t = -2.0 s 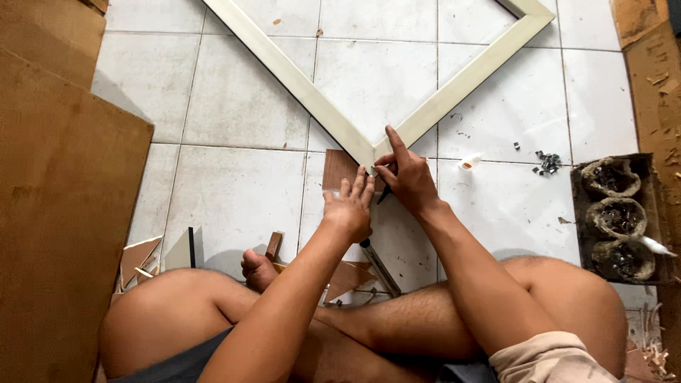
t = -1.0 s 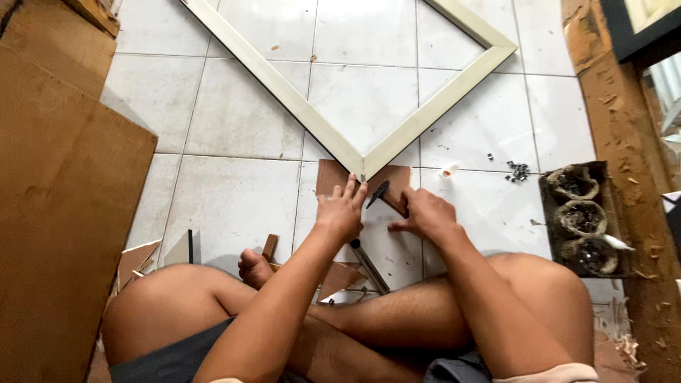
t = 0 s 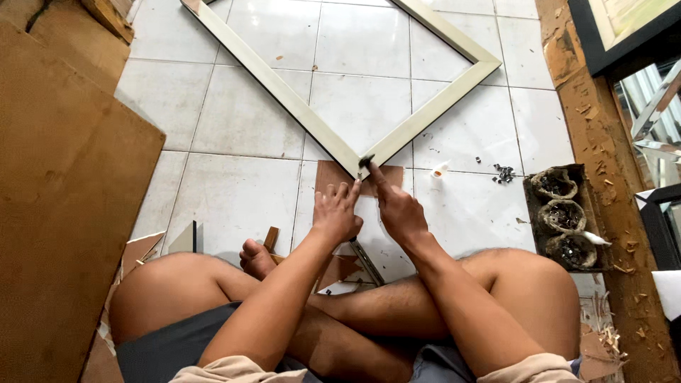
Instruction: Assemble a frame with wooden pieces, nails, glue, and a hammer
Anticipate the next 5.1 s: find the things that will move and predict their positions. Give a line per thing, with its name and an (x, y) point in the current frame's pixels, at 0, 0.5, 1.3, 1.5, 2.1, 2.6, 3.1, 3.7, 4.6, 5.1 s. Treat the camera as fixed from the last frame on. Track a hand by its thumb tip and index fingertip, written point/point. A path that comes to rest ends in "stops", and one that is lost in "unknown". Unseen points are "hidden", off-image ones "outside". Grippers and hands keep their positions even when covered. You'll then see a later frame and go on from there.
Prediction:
small hammer with wooden handle: (387, 189) (382, 192) (382, 194) (383, 194) (415, 206) (409, 217) stops
triangular plywood piece: (339, 269) (339, 269) (339, 269) (339, 269) (337, 269) (339, 232) (367, 156) (362, 162) stops
left hand: (357, 219)/(357, 180) (356, 224)/(358, 179) (356, 226)/(356, 181) (358, 224)/(358, 180) (333, 254)/(333, 237) (338, 224)/(338, 221) (363, 166)/(366, 162) (355, 184)/(359, 164) (355, 189)/(362, 162) (359, 199)/(364, 161)
right hand: (381, 192)/(369, 163) (379, 194)/(365, 164) (375, 193)/(366, 165) (376, 191)/(367, 164) (396, 211)/(398, 204) (375, 180)/(374, 173) (380, 152)/(377, 149) (377, 162)/(380, 156) (393, 150)/(395, 143) (433, 182)/(447, 162)

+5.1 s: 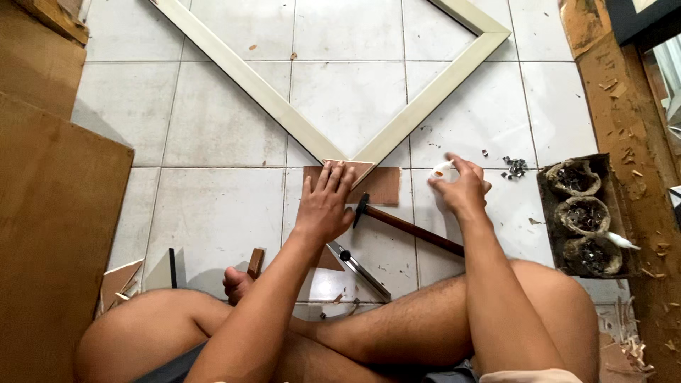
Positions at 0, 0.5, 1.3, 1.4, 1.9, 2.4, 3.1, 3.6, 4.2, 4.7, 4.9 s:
small white glue bottle: (444, 169) (390, 177) (387, 174) (386, 174) (381, 176) (376, 182) (372, 187) (395, 168) (358, 163) (346, 162) (327, 158)
left hand: (350, 212)/(352, 169) (347, 211)/(356, 172) (347, 211)/(355, 172) (347, 210)/(355, 172) (351, 206)/(356, 172) (348, 205)/(356, 173) (346, 206)/(356, 173) (344, 205)/(355, 174) (348, 203)/(355, 172) (353, 169)/(345, 156) (335, 164)/(329, 155)
right hand: (432, 184)/(448, 159) (384, 180)/(391, 179) (380, 177)/(389, 177) (381, 175)/(388, 177) (376, 177)/(387, 180) (371, 182)/(383, 185) (368, 188)/(376, 192) (391, 167)/(393, 172) (348, 170)/(357, 164) (346, 170)/(355, 168) (341, 177)/(339, 162)

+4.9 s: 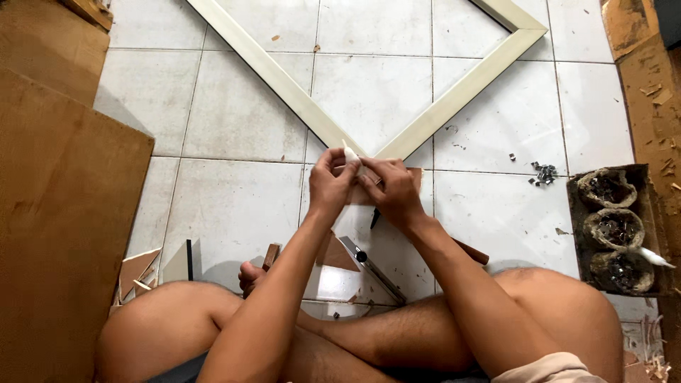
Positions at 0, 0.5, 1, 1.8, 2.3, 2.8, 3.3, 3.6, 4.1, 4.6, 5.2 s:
small white glue bottle: (350, 156) (326, 164) (330, 166) (334, 170) (334, 168) (341, 172) (348, 177) (354, 185) (357, 187) (324, 163) (438, 148)
left hand: (357, 162)/(351, 152) (328, 164)/(326, 162) (331, 180)/(323, 168) (336, 177)/(326, 175) (338, 172)/(328, 172) (346, 177)/(336, 177) (353, 182)/(344, 179) (360, 191)/(351, 189) (361, 193)/(352, 191) (331, 168)/(328, 162) (376, 193)/(364, 166)
right hand: (362, 175)/(361, 160) (356, 186)/(359, 164) (354, 185)/(357, 163) (352, 185)/(353, 162) (351, 186)/(353, 165) (353, 183)/(353, 165) (384, 178)/(364, 172) (383, 178)/(364, 172) (384, 178)/(364, 172) (379, 173)/(365, 166) (425, 151)/(432, 148)

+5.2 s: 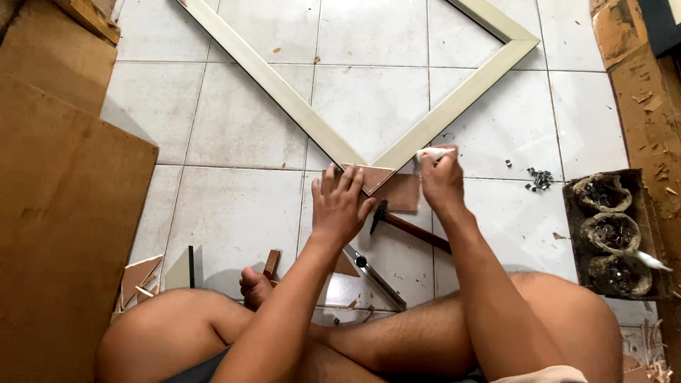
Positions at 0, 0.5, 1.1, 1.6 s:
small white glue bottle: (433, 154) (386, 153) (362, 160) (385, 159)
right hand: (420, 157)/(427, 155) (381, 163)/(382, 149) (370, 163)/(366, 158) (389, 162)/(388, 158)

